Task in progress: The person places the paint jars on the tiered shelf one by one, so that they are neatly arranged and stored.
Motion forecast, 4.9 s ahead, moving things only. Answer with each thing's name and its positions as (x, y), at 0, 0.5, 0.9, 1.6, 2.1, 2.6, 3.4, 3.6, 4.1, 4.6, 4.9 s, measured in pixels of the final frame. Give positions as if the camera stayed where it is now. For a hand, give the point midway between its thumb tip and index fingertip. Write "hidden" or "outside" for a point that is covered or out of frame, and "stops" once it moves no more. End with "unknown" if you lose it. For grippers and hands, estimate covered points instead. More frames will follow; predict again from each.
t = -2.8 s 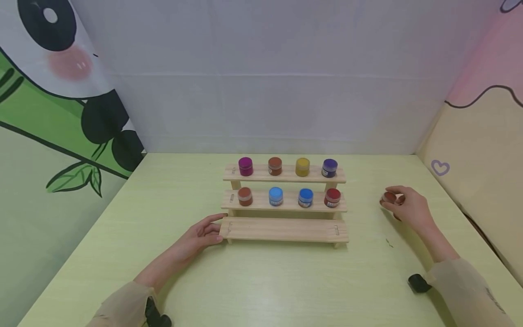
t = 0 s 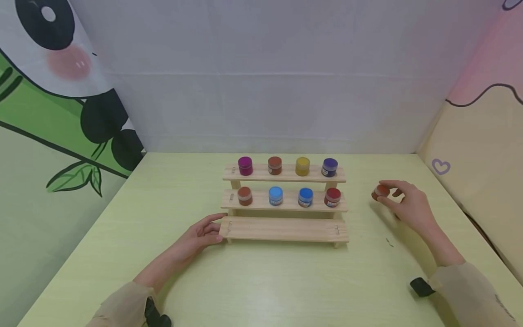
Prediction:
brown paint jar: (381, 192) (379, 184) (367, 185) (330, 201) (310, 214) (298, 219) (283, 226) (280, 227) (274, 226) (268, 226) (263, 226)
right hand: (370, 190) (369, 182) (358, 184) (321, 200) (302, 213) (290, 219) (274, 224) (271, 225) (265, 224) (261, 224) (254, 224)

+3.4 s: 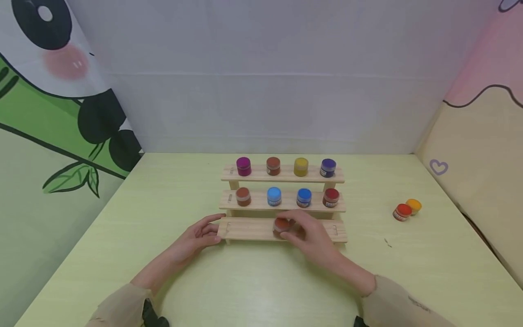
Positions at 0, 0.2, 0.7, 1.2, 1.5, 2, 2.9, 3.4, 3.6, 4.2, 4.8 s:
brown paint jar: (281, 226) (279, 227) (273, 226) (267, 227) (261, 226) (249, 227) (240, 225) stops
right hand: (272, 225) (269, 226) (264, 225) (259, 224) (253, 224) (241, 224) (233, 223) stops

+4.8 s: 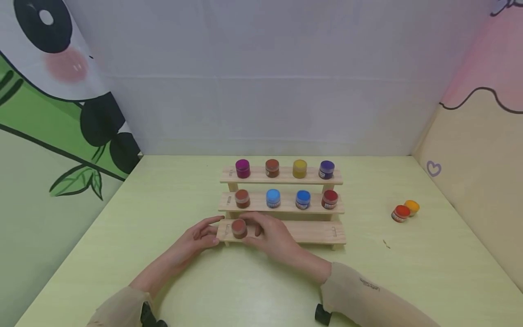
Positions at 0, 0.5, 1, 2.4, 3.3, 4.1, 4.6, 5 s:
right hand: (234, 227) (243, 230) (260, 228) (336, 201) (369, 190) (381, 192) (382, 199) (387, 204)

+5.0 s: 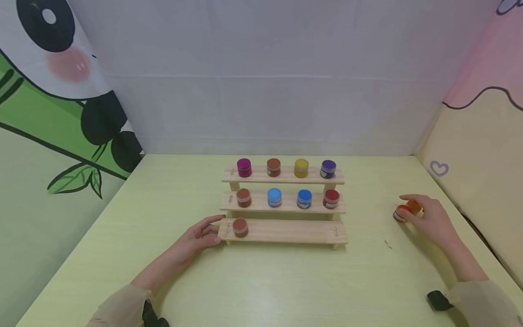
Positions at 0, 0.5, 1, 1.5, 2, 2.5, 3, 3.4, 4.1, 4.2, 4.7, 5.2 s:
bright red paint jar: (402, 213) (402, 213) (402, 214) (400, 214) (398, 212) (392, 204) (379, 203) (371, 203) (349, 210) (345, 213) (332, 220) (319, 227)
right hand: (391, 203) (392, 210) (393, 211) (391, 212) (388, 210) (382, 203) (369, 202) (362, 202) (340, 210) (337, 211) (324, 219) (312, 225)

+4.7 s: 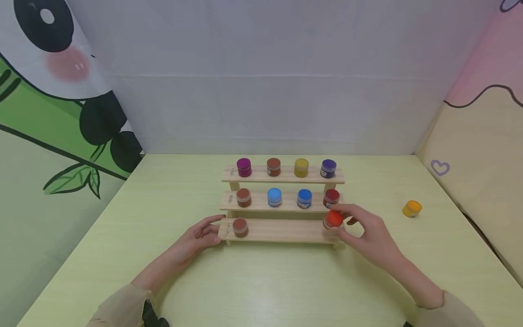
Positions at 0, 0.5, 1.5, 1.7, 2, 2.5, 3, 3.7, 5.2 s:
bright red paint jar: (333, 220) (320, 226) (305, 237) (300, 236) (295, 234) (287, 231) (280, 230) (276, 228) (276, 228)
right hand: (325, 218) (312, 225) (295, 237) (290, 236) (285, 233) (277, 230) (270, 229) stops

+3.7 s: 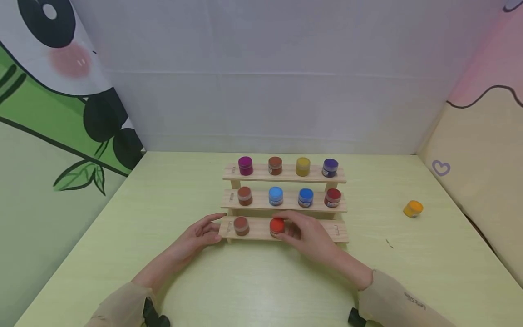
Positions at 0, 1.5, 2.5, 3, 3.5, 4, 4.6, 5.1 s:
right hand: (268, 225) (269, 225) (269, 225) (269, 225) (279, 227) (302, 220) (327, 210) (350, 198)

